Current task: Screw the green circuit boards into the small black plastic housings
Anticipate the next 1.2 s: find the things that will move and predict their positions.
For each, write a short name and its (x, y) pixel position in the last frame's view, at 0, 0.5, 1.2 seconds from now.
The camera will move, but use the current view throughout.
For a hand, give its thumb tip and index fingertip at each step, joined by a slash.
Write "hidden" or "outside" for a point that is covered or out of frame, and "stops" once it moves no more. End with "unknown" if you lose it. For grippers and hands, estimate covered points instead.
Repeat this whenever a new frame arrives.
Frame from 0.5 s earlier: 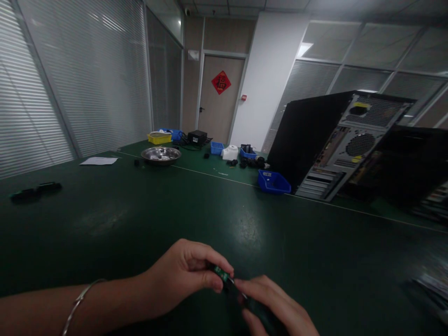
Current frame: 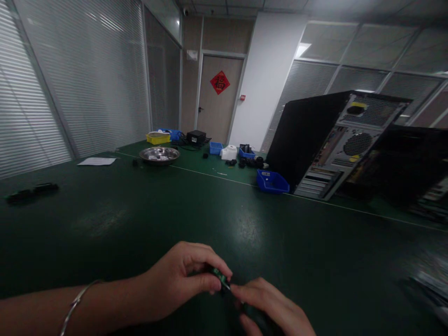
small black plastic housing: (219, 279) (211, 305) (210, 298)
small green circuit board: (220, 275) (228, 311) (228, 311)
left hand: (221, 285)/(231, 278) (221, 331)/(238, 327) (214, 324)/(225, 296)

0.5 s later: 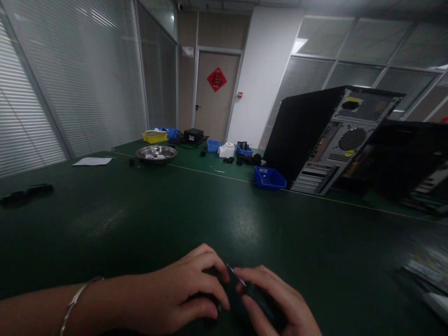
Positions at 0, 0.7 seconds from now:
left hand: (218, 323)/(235, 318) (212, 316)/(223, 290)
right hand: (246, 299)/(234, 277) (238, 309)/(232, 295)

